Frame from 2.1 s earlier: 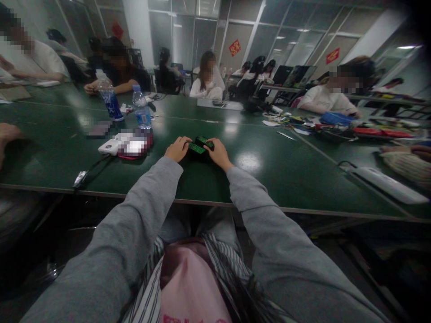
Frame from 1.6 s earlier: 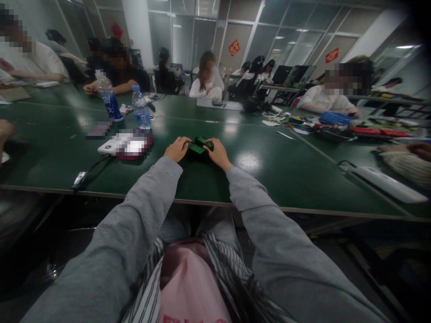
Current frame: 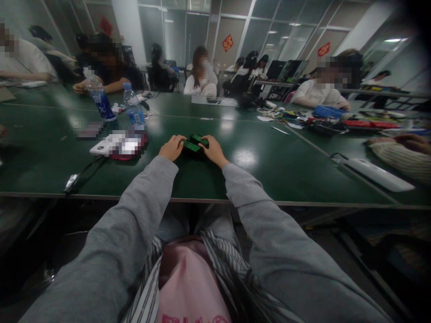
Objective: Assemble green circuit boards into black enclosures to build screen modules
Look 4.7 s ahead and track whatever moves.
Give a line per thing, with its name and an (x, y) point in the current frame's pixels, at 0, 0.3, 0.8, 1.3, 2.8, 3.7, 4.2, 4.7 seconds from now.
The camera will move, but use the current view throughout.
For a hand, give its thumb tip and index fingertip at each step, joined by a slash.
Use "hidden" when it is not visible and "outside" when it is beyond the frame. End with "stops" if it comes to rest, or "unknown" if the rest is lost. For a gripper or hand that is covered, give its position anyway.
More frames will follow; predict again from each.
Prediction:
black plastic enclosure: (199, 142) (199, 142) (199, 142) (199, 142) (198, 141) (205, 127) stops
green circuit board with screen: (200, 139) (200, 139) (201, 139) (200, 139) (200, 138) (207, 114) (205, 113) (203, 114)
left hand: (183, 143)/(186, 140) (183, 143)/(186, 140) (183, 142)/(186, 139) (183, 143)/(186, 140) (182, 142)/(186, 139) (191, 123)/(190, 126) stops
right hand: (201, 144)/(201, 140) (201, 144)/(202, 139) (201, 145)/(201, 139) (201, 144)/(200, 138) (201, 144)/(200, 138) (207, 129)/(209, 122) stops

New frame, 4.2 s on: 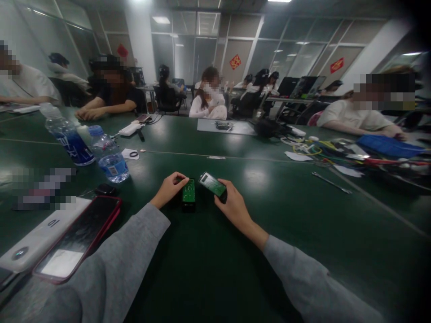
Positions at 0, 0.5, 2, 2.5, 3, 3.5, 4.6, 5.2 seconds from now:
black plastic enclosure: (213, 188) (215, 185) (207, 189) (228, 175) (227, 183) stops
black plastic enclosure: (189, 196) (189, 196) (189, 196) (189, 196) (191, 190) (199, 188) (196, 188) (190, 196)
green circuit board with screen: (213, 185) (209, 184) hidden (204, 197) stops
green circuit board with screen: (189, 190) (189, 190) (189, 190) (189, 190) (190, 184) hidden (178, 205) (178, 205)
left hand: (189, 179)/(187, 179) (187, 179)/(185, 180) (186, 180)/(185, 179) (186, 180)/(186, 180) (184, 179)/(183, 180) (177, 176)/(181, 180) (167, 172)/(168, 181) (175, 175)/(175, 184)
right hand: (217, 196)/(217, 180) (215, 193)/(220, 180) (211, 200)/(212, 181) (229, 187)/(237, 172) (228, 191)/(228, 179) (197, 200)/(202, 184) (194, 206)/(200, 184) (191, 208)/(191, 189)

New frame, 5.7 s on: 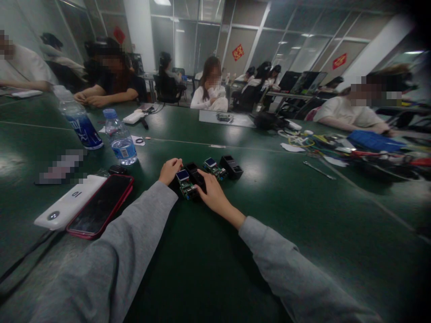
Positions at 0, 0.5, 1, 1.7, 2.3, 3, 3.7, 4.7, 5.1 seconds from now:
right hand: (197, 185)/(197, 170) (197, 185)/(198, 170) (197, 186)/(198, 170) (197, 185)/(197, 170) (197, 186)/(197, 170) (197, 185)/(198, 170) (230, 167)/(232, 161) (241, 163)/(238, 165) (229, 167)/(232, 163)

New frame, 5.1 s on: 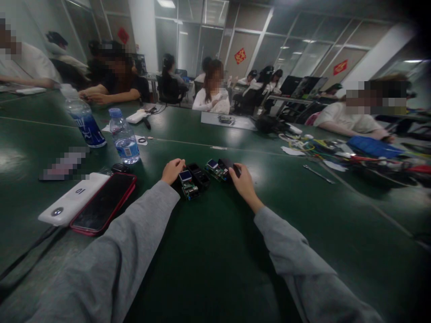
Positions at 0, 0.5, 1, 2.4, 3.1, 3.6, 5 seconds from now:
right hand: (231, 168)/(234, 164) (240, 165)/(235, 165) (244, 164)/(237, 167) (242, 164)/(236, 167) stops

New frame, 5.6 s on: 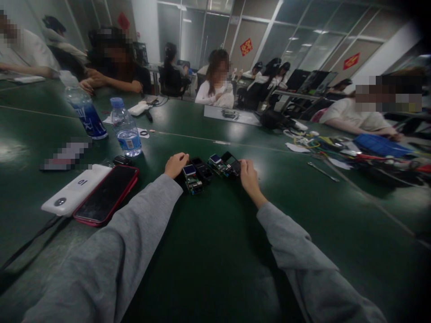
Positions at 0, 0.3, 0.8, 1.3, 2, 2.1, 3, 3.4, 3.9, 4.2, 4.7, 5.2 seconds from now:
right hand: (244, 161)/(239, 162) (244, 160)/(239, 163) (244, 161)/(239, 163) (244, 161)/(239, 162) (244, 160)/(239, 162) (239, 161)/(238, 162) (230, 167)/(233, 160) stops

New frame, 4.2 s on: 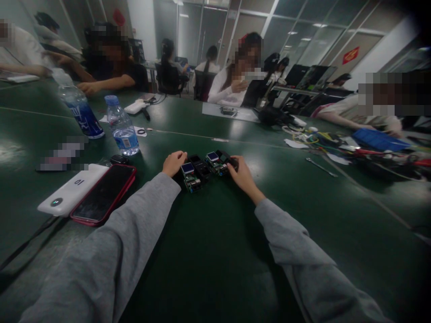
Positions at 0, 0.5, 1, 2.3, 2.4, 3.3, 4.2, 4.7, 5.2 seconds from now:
left hand: (186, 153)/(185, 161) (186, 155)/(185, 163) (187, 154)/(186, 163) (187, 154)/(186, 162) (187, 154)/(186, 163) (184, 149)/(186, 155) (194, 163)/(196, 154) (191, 160)/(194, 155) (191, 156)/(194, 156)

